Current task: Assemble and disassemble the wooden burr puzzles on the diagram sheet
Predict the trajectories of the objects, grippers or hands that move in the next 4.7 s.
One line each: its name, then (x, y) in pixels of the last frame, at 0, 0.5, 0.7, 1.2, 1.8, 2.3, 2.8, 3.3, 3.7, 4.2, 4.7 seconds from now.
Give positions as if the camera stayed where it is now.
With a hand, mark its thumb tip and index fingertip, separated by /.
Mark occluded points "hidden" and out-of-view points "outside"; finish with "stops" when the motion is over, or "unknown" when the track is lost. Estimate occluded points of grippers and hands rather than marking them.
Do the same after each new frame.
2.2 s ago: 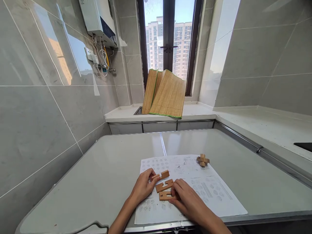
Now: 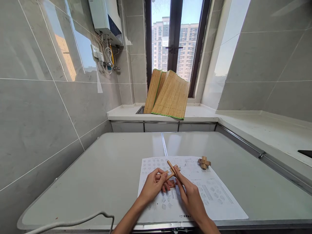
notched wooden puzzle slat: (169, 176) (170, 176) (170, 175) (171, 176) (171, 178) (171, 178) (164, 170) (161, 170) (162, 173) (161, 178) (160, 178)
notched wooden puzzle slat: (174, 171) (172, 171) (170, 173) (170, 172) (171, 172) (171, 172) (166, 168) (161, 170) (166, 173) (166, 176) (165, 175)
slotted wooden puzzle slat: (169, 184) (169, 184) (169, 184) (169, 184) (169, 184) (169, 184) (169, 184) (165, 183) (178, 171) (166, 171) (162, 176)
left hand: (168, 172)/(166, 178) (167, 174)/(166, 180) (168, 175)/(166, 180) (169, 177)/(167, 182) (170, 178)/(167, 183) (170, 177)/(167, 182) (162, 172)/(160, 176) (155, 170)/(156, 172) (160, 177)/(161, 177) (162, 183)/(164, 181) (160, 182)/(163, 181)
right hand: (179, 182)/(176, 166) (178, 183)/(174, 168) (176, 185)/(172, 170) (178, 185)/(175, 169) (179, 184)/(174, 169) (179, 184)/(175, 169) (176, 183)/(177, 168) (172, 186)/(169, 185) (182, 176)/(182, 170) (172, 175)/(173, 174) (169, 180)/(170, 180)

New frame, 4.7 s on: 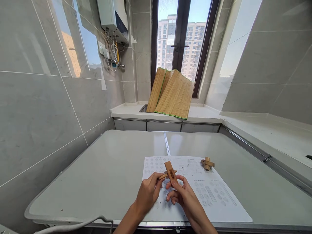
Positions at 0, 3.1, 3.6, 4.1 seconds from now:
notched wooden puzzle slat: (164, 176) (195, 198) (184, 192) (179, 181)
notched wooden puzzle slat: (169, 174) (207, 220) (191, 213) (187, 198)
slotted wooden puzzle slat: (171, 174) (190, 215) (186, 201) (180, 192)
left hand: (164, 180)/(167, 179) (187, 232)/(187, 215) (165, 195)/(183, 185) (157, 184)/(174, 173)

